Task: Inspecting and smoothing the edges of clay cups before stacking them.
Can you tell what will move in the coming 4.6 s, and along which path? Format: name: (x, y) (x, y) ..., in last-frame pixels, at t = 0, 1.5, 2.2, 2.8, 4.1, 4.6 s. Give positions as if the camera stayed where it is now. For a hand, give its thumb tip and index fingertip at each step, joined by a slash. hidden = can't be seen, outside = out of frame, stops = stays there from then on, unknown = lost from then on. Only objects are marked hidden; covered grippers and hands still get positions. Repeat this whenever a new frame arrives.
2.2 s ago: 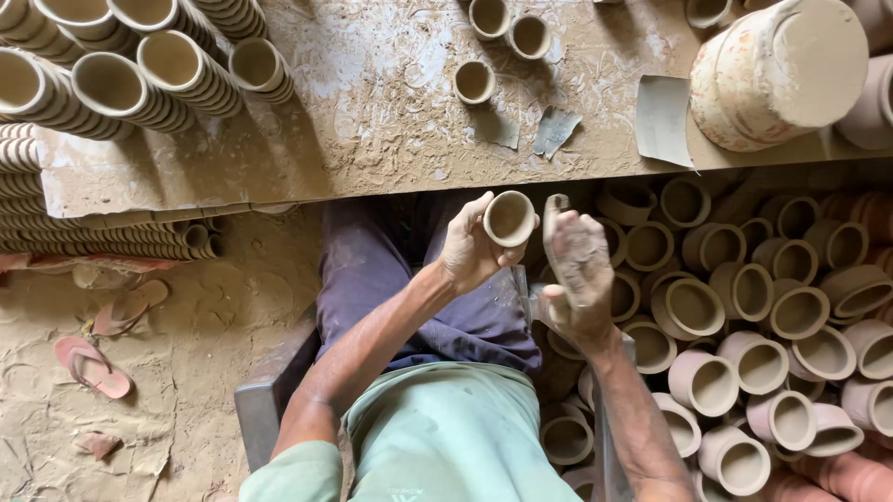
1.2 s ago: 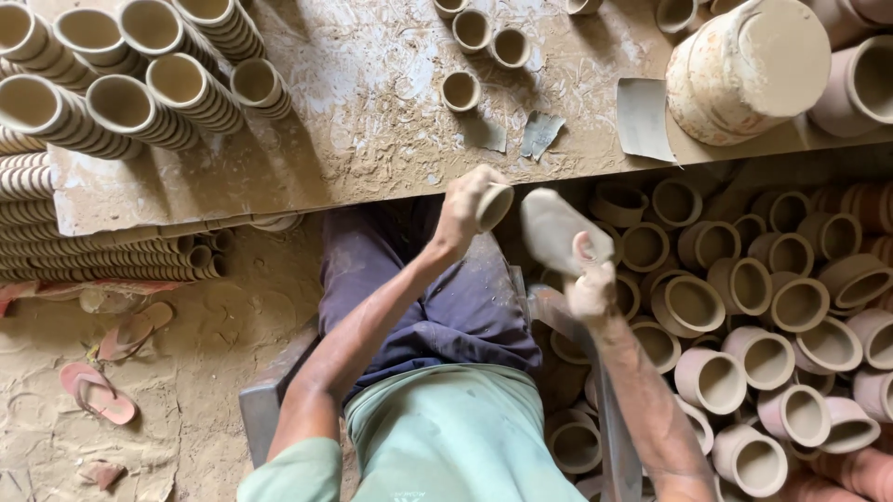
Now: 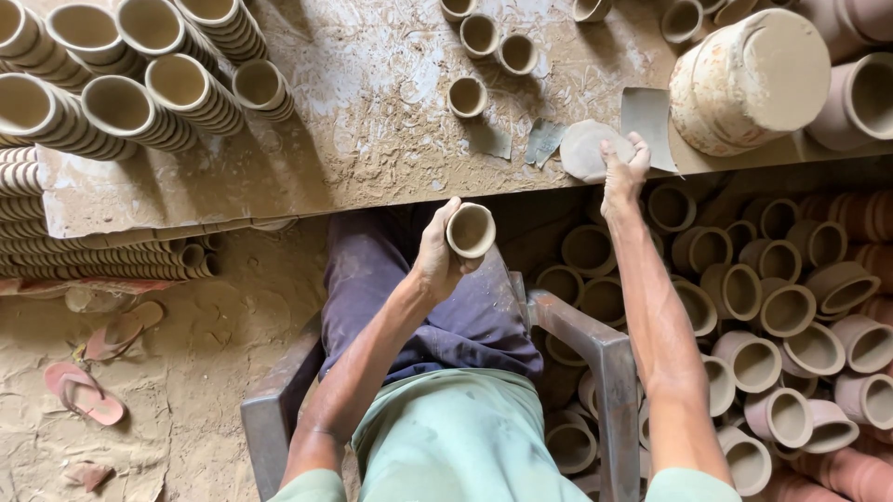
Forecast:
small clay cup: (470, 230) (464, 206) (473, 225) (469, 225) (485, 253) (500, 265)
small grey-green sandpaper scrap: (488, 141) (523, 151) (488, 263) (525, 254) (544, 261) (525, 256)
left hand: (452, 197)/(481, 226) (445, 174)/(472, 202) (456, 191)/(485, 212) (459, 194)/(490, 218) (487, 218)/(500, 234) (510, 228)/(512, 241)
right hand: (603, 142)/(629, 132) (526, 160)/(529, 134) (485, 256)/(508, 204) (541, 239)/(547, 205) (550, 252)/(572, 211) (564, 291)/(533, 243)

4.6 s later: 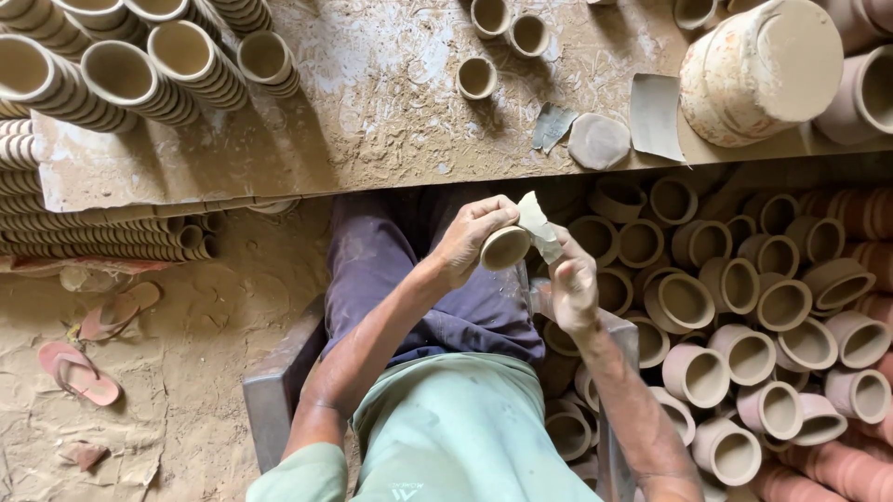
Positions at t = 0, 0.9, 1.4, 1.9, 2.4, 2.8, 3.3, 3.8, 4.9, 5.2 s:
small clay cup: (504, 247) (511, 225) (514, 215) (518, 204) (526, 194) (543, 214) (530, 220) (531, 225) (517, 187) (529, 194)
small grey-green sandpaper scrap: (537, 223) hidden hidden (534, 230) (546, 232) (555, 233) (568, 235) hidden hidden hidden
left hand: (514, 210)/(516, 224) (509, 197)/(519, 217) (509, 183)/(526, 205) (508, 183)/(524, 182) (524, 173)/(523, 197) (545, 201)/(551, 203) (550, 214)/(565, 199) (545, 203)/(553, 199) (510, 140)/(537, 164) (531, 156)/(547, 181)
right hand: (569, 270)/(537, 224) (501, 259)/(500, 238) (502, 253)/(504, 233) (512, 230)/(502, 219) (511, 238)/(506, 223) (526, 249)/(520, 235) (567, 218)/(545, 208) (564, 219)/(527, 226) (547, 211)/(540, 193) (519, 232)/(522, 208)

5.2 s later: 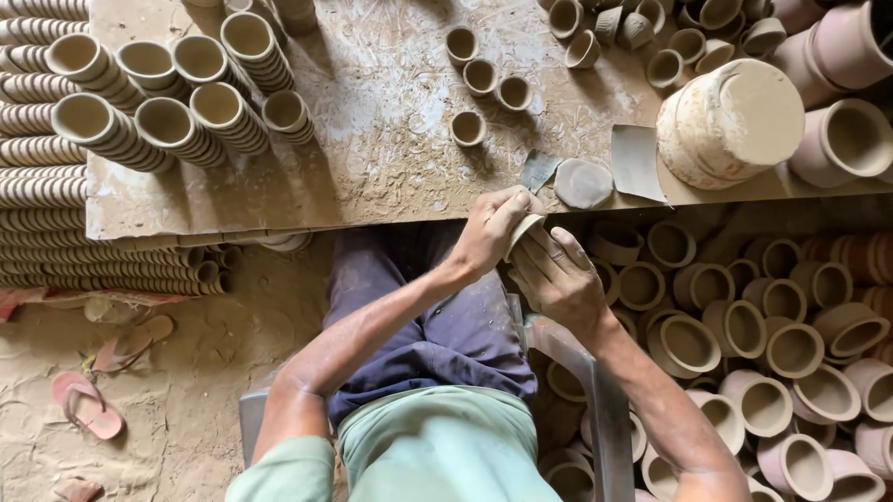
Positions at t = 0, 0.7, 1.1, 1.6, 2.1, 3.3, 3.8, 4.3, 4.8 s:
left hand: (524, 196)/(539, 219) (525, 234)/(529, 222) (525, 229)/(530, 230) (511, 205)/(517, 216) (527, 194)/(529, 214) (515, 227)/(523, 218) (521, 224)/(527, 222) (528, 220)/(528, 223) (532, 211)/(540, 227)
right hand: (515, 263)/(517, 241) (533, 246)/(516, 234) (528, 267)/(512, 257) (490, 260)/(496, 246) (505, 255)/(510, 240) (507, 258)/(498, 248) (522, 268)/(507, 253) (498, 269)/(493, 249) (509, 264)/(505, 246)

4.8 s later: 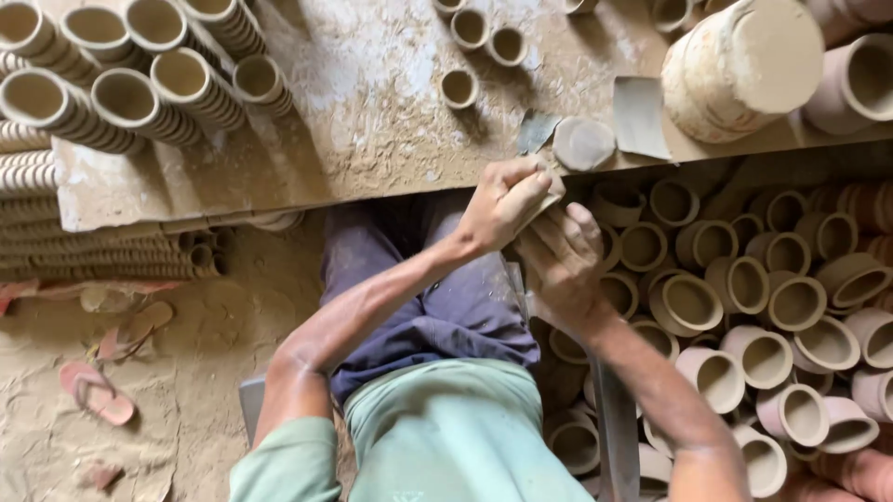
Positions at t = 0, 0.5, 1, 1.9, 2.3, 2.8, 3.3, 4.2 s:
small clay cup: (544, 199) (545, 198) (555, 210) (494, 170) (485, 241) (509, 244) (508, 266) (449, 109)
small grey-green sandpaper scrap: hidden hidden hidden (576, 225) (587, 238) (578, 241) (568, 231) (550, 213)
left hand: (544, 178)/(551, 196) (540, 173)/(556, 166) (561, 210)/(565, 183) (488, 129)/(507, 149) (487, 201)/(503, 221) (488, 213)/(525, 234) (499, 222)/(510, 268) (442, 106)/(445, 77)
right hand: (520, 237)/(514, 217) (527, 226)/(531, 217) (557, 228)/(546, 230) (596, 226)/(575, 208) (605, 245)/(585, 226) (588, 252)/(579, 228) (522, 270)/(510, 250) (571, 214)/(550, 199)

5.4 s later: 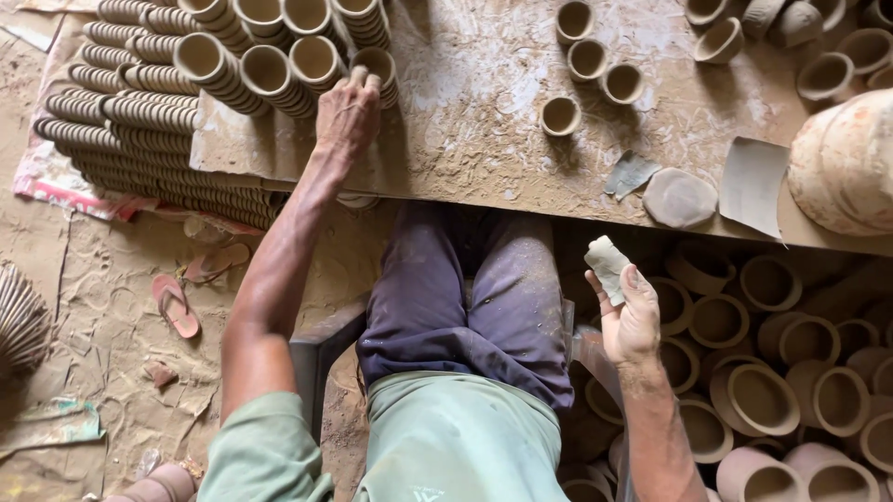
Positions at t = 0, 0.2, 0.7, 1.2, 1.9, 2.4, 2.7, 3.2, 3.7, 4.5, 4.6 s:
small clay cup: (573, 20) (573, 20) (573, 20) (574, 22) (573, 99) (551, 109) (545, 98) (550, 177) (609, 240) (588, 239) (579, 240)
small grey-green sandpaper scrap: (607, 266) (605, 265) (620, 258) (618, 244) (622, 247) (616, 260) (614, 261) (612, 267) (637, 251) (631, 253) (640, 248)
left hand: (367, 93)/(371, 82) (452, 99)/(453, 82) (524, 139)/(513, 140) (587, 56)/(597, 36) (574, 97)/(571, 89) (547, 89)/(542, 71) (529, 92)/(524, 92) (550, 174)/(568, 165) (609, 269)/(610, 220) (586, 271)/(593, 224) (577, 270)/(582, 226)
right hand: (633, 266)/(608, 252) (629, 266)/(605, 253) (640, 261)/(613, 250) (634, 251)/(605, 238) (636, 251)/(607, 236) (629, 259)/(599, 245) (629, 263)/(599, 249) (630, 267)/(606, 251) (645, 259)/(628, 229) (648, 255)/(629, 235) (656, 249)/(640, 230)

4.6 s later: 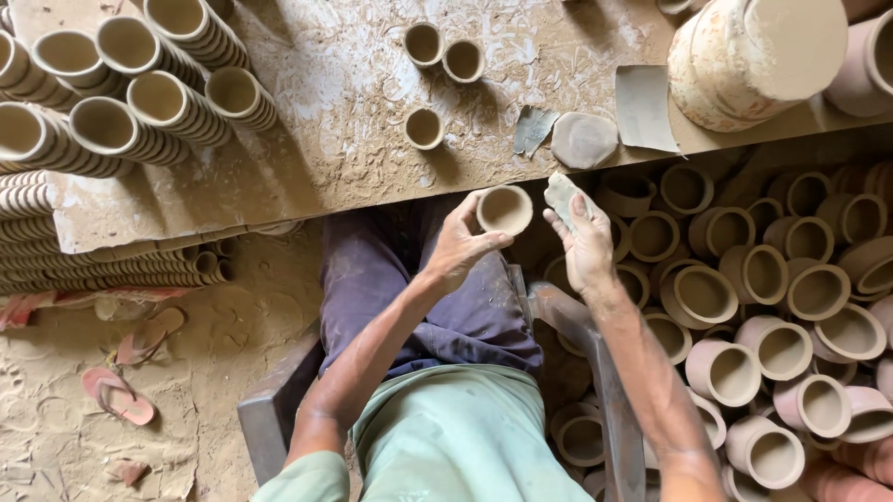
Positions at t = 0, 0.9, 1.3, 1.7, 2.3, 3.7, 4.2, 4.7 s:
small clay cup: (504, 212) (467, 228) (477, 239) (488, 226) (504, 247) (493, 246) (518, 271) (530, 279)
round grey sanding pad: (585, 141) (567, 138) (569, 144) (572, 179) (546, 247) (496, 251) (557, 252) (540, 284)
small grey-green sandpaper scrap: (564, 199) (510, 118) stops
left hand: (512, 240)/(505, 195) (424, 211)/(494, 220) (474, 235)/(496, 224) (508, 247)/(500, 207) (518, 261)/(506, 217) (488, 209)/(503, 231) (534, 261)/(528, 243) (540, 260)/(550, 250)
right hand: (578, 195)/(560, 181) (555, 160)/(578, 115) (554, 167)/(578, 123) (573, 175)/(581, 169) (595, 242)/(540, 218) (542, 303)/(492, 228) (573, 198)/(524, 190) (538, 271)/(538, 249)

